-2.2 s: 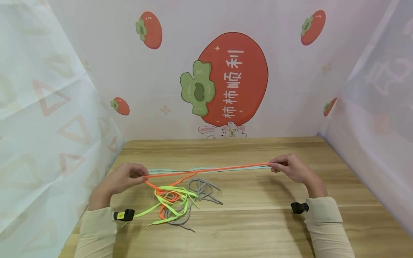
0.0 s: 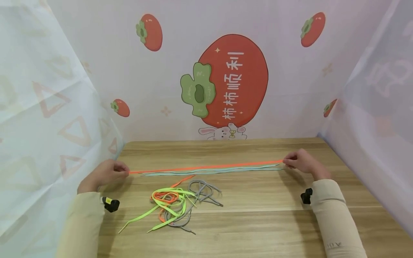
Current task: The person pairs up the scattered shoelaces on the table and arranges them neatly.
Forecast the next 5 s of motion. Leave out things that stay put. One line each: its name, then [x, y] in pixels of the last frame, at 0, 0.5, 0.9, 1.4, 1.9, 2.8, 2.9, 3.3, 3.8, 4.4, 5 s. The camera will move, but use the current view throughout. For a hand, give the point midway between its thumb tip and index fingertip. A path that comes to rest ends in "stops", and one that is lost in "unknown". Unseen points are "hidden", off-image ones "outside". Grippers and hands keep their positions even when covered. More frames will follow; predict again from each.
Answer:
orange shoelace: [167, 199] [167, 199] [167, 199] [167, 199] [167, 199] [167, 199] [167, 199] [175, 197] [176, 199] [187, 199] [200, 198]
left hand: [125, 174] [132, 171] [134, 170] [135, 171] [128, 170] [160, 192] [164, 196] [172, 204] [173, 202] [183, 204] [196, 202]
right hand: [282, 163] [282, 163] [280, 163] [276, 164] [281, 163] [255, 168] [252, 170] [237, 180] [221, 193] [208, 200] [196, 204]

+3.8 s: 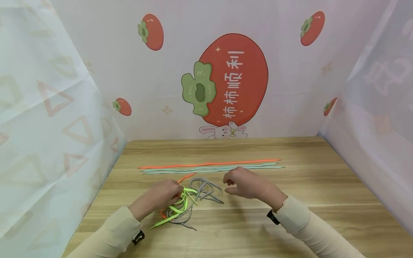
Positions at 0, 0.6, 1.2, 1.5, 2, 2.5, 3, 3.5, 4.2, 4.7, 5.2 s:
orange shoelace: [177, 196] [188, 196] [201, 194] [202, 194] [200, 199] [198, 205] [198, 208] [196, 208] [199, 207] stops
left hand: [174, 199] [184, 201] [196, 198] [197, 197] [190, 201] [184, 206] [180, 211] [173, 208] [162, 208] stops
right hand: [222, 190] [208, 197] [197, 201] [199, 203] [213, 208] [223, 213] [236, 215] [251, 214] [262, 212] [269, 214] [264, 215]

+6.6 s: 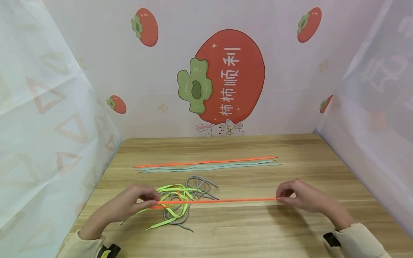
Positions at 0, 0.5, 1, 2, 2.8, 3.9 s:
orange shoelace: [205, 201] [207, 199] [211, 195] [207, 178] [208, 160] [208, 159]
left hand: [155, 204] [148, 206] [135, 203] [118, 184] [129, 165] [134, 162]
right hand: [276, 203] [283, 197] [287, 191] [290, 177] [283, 158] [276, 154]

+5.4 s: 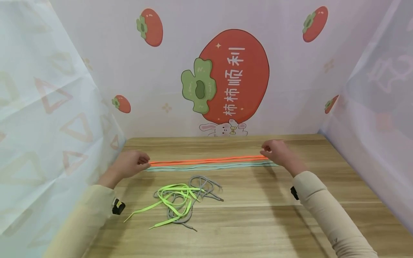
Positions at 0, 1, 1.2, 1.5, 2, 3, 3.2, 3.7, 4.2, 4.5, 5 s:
neon yellow-green shoelace: [177, 188] [183, 198] [192, 195] [199, 194] [200, 192] [194, 186] [198, 185] [206, 184] [210, 182] [210, 181] [212, 178]
left hand: [147, 164] [191, 194] [192, 196] [194, 197] [194, 197] [173, 197] [170, 198] [162, 198] [150, 198] [143, 196] [130, 191]
right hand: [259, 152] [197, 182] [197, 187] [199, 195] [202, 196] [233, 181] [241, 179] [260, 175] [275, 175] [282, 174] [289, 172]

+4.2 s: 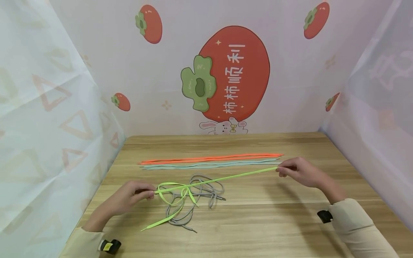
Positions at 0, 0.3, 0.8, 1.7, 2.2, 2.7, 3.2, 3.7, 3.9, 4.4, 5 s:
neon yellow-green shoelace: [210, 181] [210, 180] [212, 176] [212, 164] [212, 158] stops
left hand: [150, 196] [143, 194] [130, 190] [134, 170] [136, 165] [139, 158] [140, 157] [140, 158] [141, 158] [138, 157] [145, 167]
right hand: [275, 173] [283, 172] [289, 170] [285, 162] [283, 157] [284, 152] [280, 151] [279, 152] [278, 152] [278, 153] [274, 153]

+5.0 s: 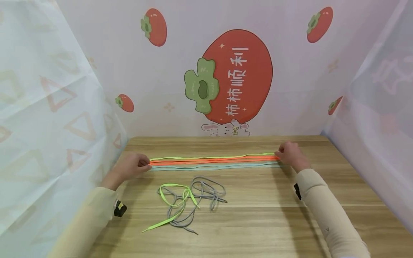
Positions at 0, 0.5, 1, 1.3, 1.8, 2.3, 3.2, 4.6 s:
neon yellow-green shoelace: [181, 196] [181, 196] [188, 196] [190, 196] [195, 194] [201, 191] [205, 195] [215, 194]
left hand: [147, 168] [171, 190] [184, 201] [184, 200] [190, 195] [197, 193] [195, 197] [187, 197]
right hand: [276, 156] [254, 159] [230, 169] [220, 177] [204, 189] [198, 193] [209, 200] [245, 196]

